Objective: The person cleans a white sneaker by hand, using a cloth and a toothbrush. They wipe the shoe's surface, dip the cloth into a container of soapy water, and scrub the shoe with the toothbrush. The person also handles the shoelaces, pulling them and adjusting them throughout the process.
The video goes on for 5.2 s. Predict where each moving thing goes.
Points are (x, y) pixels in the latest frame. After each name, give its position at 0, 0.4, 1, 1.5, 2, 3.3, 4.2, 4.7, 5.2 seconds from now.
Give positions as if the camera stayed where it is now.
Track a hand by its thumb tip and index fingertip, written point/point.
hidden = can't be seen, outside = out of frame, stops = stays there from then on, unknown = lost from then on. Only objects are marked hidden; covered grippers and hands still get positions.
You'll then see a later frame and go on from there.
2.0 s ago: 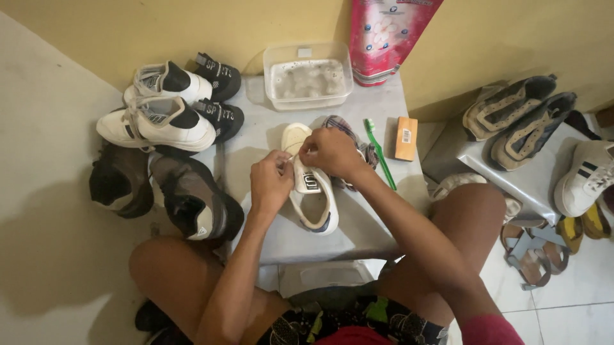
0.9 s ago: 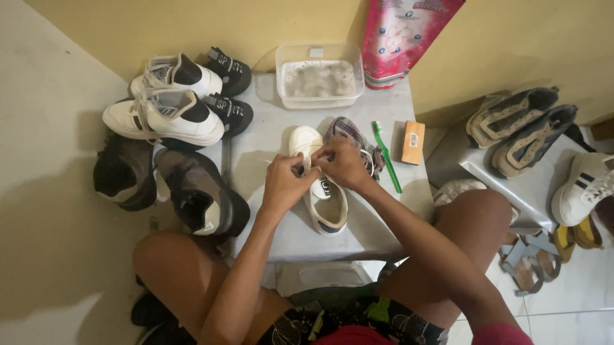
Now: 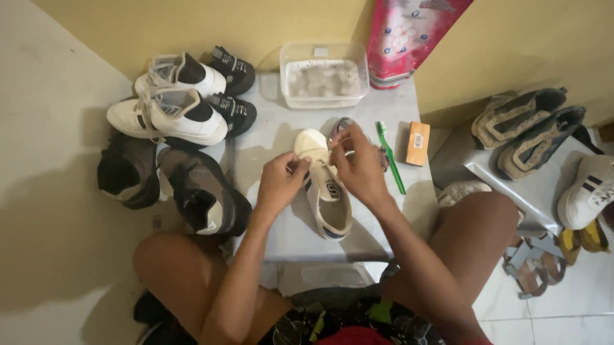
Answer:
white sneaker with navy stripes: (323, 186) (319, 177) (325, 183) (322, 180) (320, 181) (317, 174) (325, 176) (327, 167) (326, 167)
white shoelace: (319, 153) (352, 155) (346, 155) (341, 156) (343, 158) (347, 153) (352, 157) stops
left hand: (305, 161)/(303, 168) (319, 183)/(308, 191) (313, 183)/(311, 186) (312, 181)/(311, 185) (311, 180)/(310, 178) (317, 185)/(314, 189) (310, 153)/(302, 151) (309, 161)/(294, 150) (308, 165)/(296, 152)
right hand: (335, 146)/(335, 141) (320, 169)/(323, 168) (413, 131)/(410, 133) (352, 165)/(350, 168) (335, 160)/(337, 163) (323, 167)/(321, 167) (345, 180)/(339, 173) stops

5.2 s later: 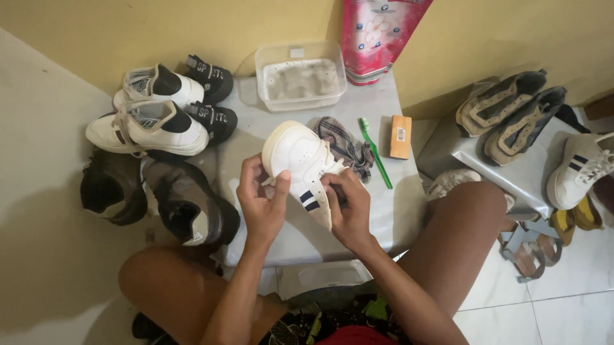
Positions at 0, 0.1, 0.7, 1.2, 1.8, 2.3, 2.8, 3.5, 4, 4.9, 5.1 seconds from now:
white sneaker with navy stripes: (304, 172) (306, 173) (309, 172) (312, 172) (304, 172) (304, 179) stops
white shoelace: (331, 162) (331, 163) (331, 159) (335, 159) (324, 157) (317, 157) (310, 154) (311, 154) (311, 155) (275, 159) (257, 165)
left hand: (286, 172)/(274, 159) (289, 171)/(275, 157) (291, 173)/(276, 159) (296, 177)/(279, 161) (283, 157)/(276, 149) (277, 155)/(270, 148) (276, 157)/(268, 154) (286, 165)/(291, 163) (286, 163)/(287, 167) (230, 130)/(226, 140) (133, 148)/(105, 151)
right hand: (325, 185)/(317, 182) (325, 184)/(317, 181) (325, 184)/(321, 180) (324, 184)/(322, 179) (312, 189)/(310, 170) (328, 176)/(325, 156) (320, 181)/(321, 161) (316, 181)/(313, 164) (315, 180)/(313, 164) (322, 187)/(322, 151) (323, 186)/(330, 153)

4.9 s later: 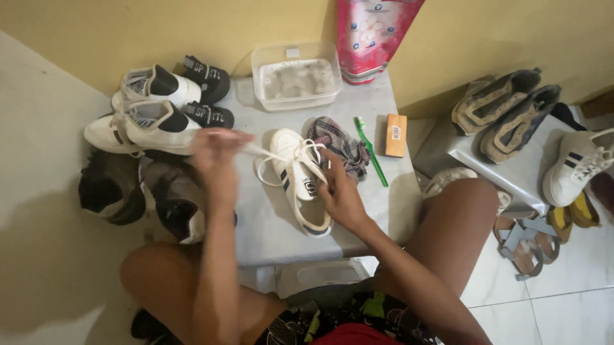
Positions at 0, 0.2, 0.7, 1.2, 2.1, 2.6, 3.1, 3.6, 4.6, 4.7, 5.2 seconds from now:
gray plaid cloth: (341, 147) (341, 147) (341, 147) (341, 147) (336, 154) (329, 176) (340, 147) (320, 169) (401, 130) (378, 147) (307, 155)
white shoelace: (276, 156) (258, 162) (302, 159) (267, 159) (283, 157) (290, 160) (290, 160) (290, 160) (287, 170) stops
left hand: (232, 128)/(228, 138) (140, 145)/(113, 147) (287, 167)/(287, 164) (224, 143)/(229, 148) (315, 190)/(311, 179) (291, 175)/(287, 175) (303, 185)/(300, 182) (305, 193)/(301, 188) (261, 166)/(258, 160) stops
right hand: (322, 185)/(322, 149) (323, 184)/(330, 152) (323, 189)/(328, 155) (322, 191)/(329, 157) (340, 165)/(348, 134) (330, 176)/(340, 164) (323, 135)/(337, 118) (295, 165)/(298, 154) (424, 92)/(414, 98) (378, 116)/(378, 116) (303, 153)/(309, 150)

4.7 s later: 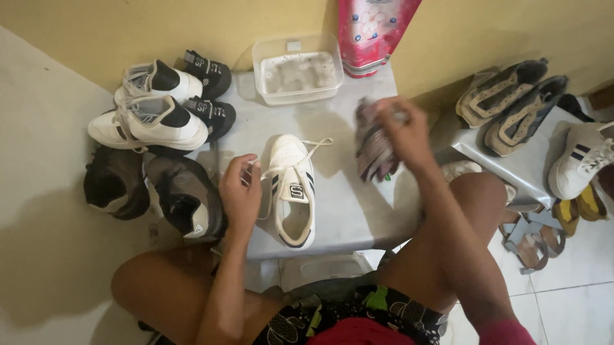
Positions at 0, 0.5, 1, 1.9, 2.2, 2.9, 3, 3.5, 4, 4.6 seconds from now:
white sneaker with navy stripes: (293, 190) (292, 189) (293, 176) stops
gray plaid cloth: (375, 142) (306, 149) (324, 141) (320, 2) outside outside outside (291, 14) (299, 17) (305, 25)
white shoelace: (284, 168) (282, 164) (282, 147) stops
left hand: (257, 163)/(256, 157) (261, 161)/(254, 153) (284, 151)/(267, 134) (321, 29)/(313, 6) (303, 17)/(313, 8) outside outside (304, 10)/(308, 6) (301, 36)/(293, 24) (292, 29)/(293, 9)
right hand: (375, 110)/(375, 110) (300, 149)/(306, 146) (315, 114)/(318, 116) outside (312, 34)/outside (295, 30)/outside (296, 23)/outside outside (310, 10)/(304, 8) (303, 47)/(309, 28)

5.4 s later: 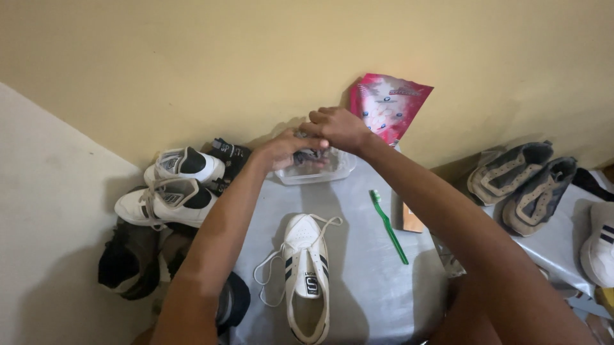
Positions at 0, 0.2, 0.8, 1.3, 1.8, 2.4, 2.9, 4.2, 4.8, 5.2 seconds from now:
gray plaid cloth: (308, 147) (311, 146) (315, 133) (316, 134) (311, 136) (311, 151) (321, 133) (319, 143) (314, 147) (307, 134)
left hand: (326, 146)/(323, 140) (322, 155)/(318, 150) (306, 130)/(304, 123) (304, 129)/(307, 122) (303, 155)/(306, 119) (333, 142)/(330, 135) (335, 146)/(322, 137) (308, 133)/(307, 136) (304, 168)/(311, 108) (337, 141)/(301, 102)
right hand: (312, 132)/(311, 129) (308, 128)/(312, 127) (317, 139)/(320, 131) (314, 149)/(320, 139) (322, 150)/(327, 137) (309, 130)/(314, 124) (324, 122)/(329, 125) (317, 154)/(319, 156) (314, 164)/(319, 143) (321, 145)/(314, 127)

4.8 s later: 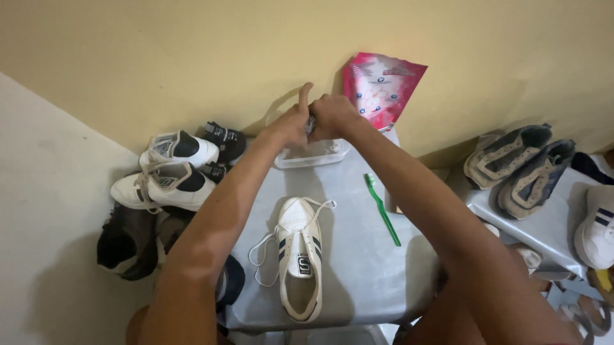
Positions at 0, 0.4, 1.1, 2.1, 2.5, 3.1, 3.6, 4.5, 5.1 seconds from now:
gray plaid cloth: (311, 124) (303, 109) (313, 115) (308, 118) (319, 116) (356, 144) (356, 240) (356, 249) (355, 245)
left hand: (300, 144)/(307, 82) (333, 115)/(297, 76) (318, 137)/(314, 131) (305, 115)/(303, 121) (311, 118)/(307, 115) (298, 136)/(300, 119) (274, 201)/(272, 202) (274, 247)/(273, 243) (269, 245)/(271, 242)
right hand: (311, 140)/(316, 120) (318, 122)/(311, 103) (299, 115)/(304, 109) (319, 136)/(319, 116) (312, 141)/(327, 127) (348, 158)/(355, 143) (344, 245)/(358, 222) (327, 214)/(315, 200) (348, 255)/(343, 216)

